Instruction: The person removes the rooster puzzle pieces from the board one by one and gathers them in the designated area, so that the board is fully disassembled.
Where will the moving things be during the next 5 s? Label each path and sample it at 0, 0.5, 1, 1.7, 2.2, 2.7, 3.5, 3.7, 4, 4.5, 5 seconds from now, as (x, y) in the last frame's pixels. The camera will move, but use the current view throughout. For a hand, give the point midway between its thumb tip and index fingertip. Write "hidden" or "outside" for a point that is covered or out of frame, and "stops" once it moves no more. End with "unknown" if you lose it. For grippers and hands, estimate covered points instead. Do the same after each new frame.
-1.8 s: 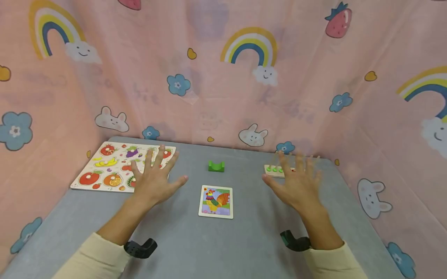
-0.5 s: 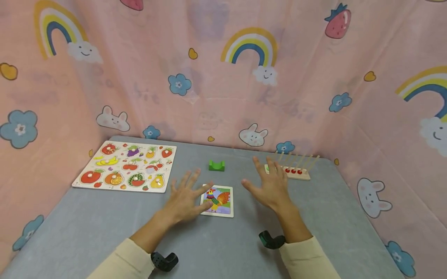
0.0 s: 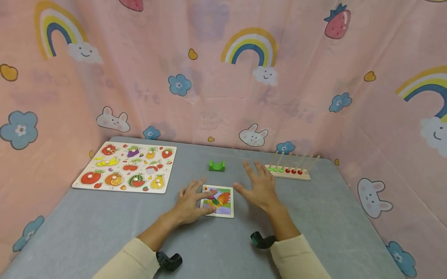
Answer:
jigsaw piece with rooster head and sun: (209, 191) (209, 191) (209, 191) (209, 191) (209, 190) (209, 190) (209, 190) (210, 190) (211, 190) (221, 184) (242, 183)
right hand: (246, 173) (236, 174) (226, 175) (217, 184) (214, 190) (215, 191) (215, 191) (216, 191) (217, 188) (230, 182) (250, 181)

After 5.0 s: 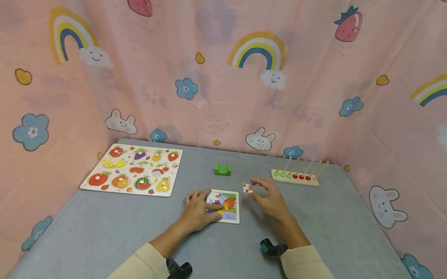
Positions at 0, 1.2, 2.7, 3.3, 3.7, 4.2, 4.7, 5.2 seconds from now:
jigsaw piece with rooster head and sun: (248, 188) (268, 197) hidden hidden (267, 201) stops
right hand: (256, 186) (276, 194) (261, 179) (244, 178) (236, 183) (230, 190) (230, 197) (230, 197)

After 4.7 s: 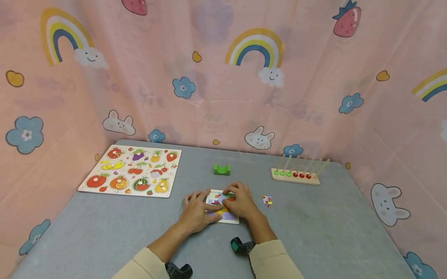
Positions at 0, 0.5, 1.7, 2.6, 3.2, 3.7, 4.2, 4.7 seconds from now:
light blue jigsaw piece: (222, 197) (223, 197) (224, 196) (236, 188) (266, 189) (285, 193) (289, 198) (287, 202)
right hand: (229, 197) (229, 197) (229, 195) (244, 188) (272, 188) (291, 192) (295, 196) (294, 199)

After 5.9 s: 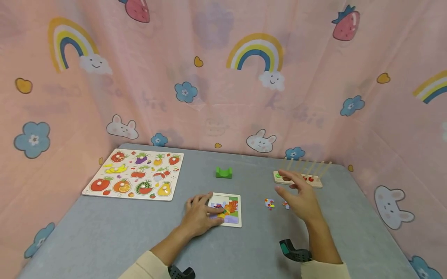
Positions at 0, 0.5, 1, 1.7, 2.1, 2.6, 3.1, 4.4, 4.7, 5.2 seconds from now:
green and orange jigsaw piece: (233, 201) (233, 201) (233, 201) (233, 201) (233, 201) (235, 200) (235, 201) (240, 192) (250, 190) (271, 190)
right hand: (283, 178) (261, 178) (245, 183) (239, 195) (238, 200) (238, 201) (242, 200) (248, 192) (258, 188) (279, 188)

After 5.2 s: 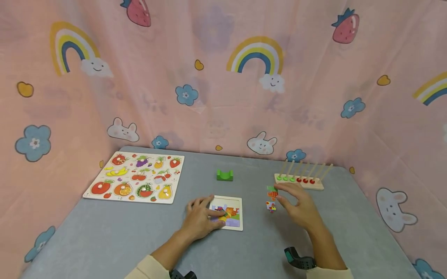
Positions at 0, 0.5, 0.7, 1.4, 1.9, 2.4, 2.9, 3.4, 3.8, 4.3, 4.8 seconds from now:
green and orange jigsaw piece: (272, 193) (296, 196) (304, 198) (311, 208) (314, 212) stops
right hand: (280, 191) (304, 194) (311, 196) (318, 204) (322, 207) (323, 196) (306, 190) (277, 188) (264, 189) (255, 191) (243, 191)

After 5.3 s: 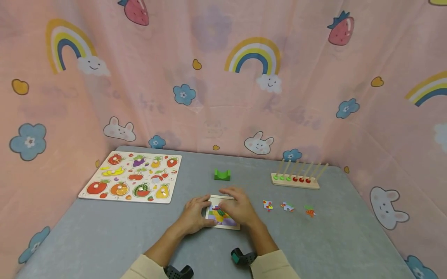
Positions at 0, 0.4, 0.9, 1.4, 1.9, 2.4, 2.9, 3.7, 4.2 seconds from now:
purple and green jigsaw piece: (214, 211) (214, 211) (214, 210) (216, 208) (216, 209) (217, 208) (225, 203) (248, 205) (267, 210)
right hand: (226, 197) (222, 202) (222, 209) (225, 207) (221, 209) (222, 206) (230, 201) (255, 203) (273, 209)

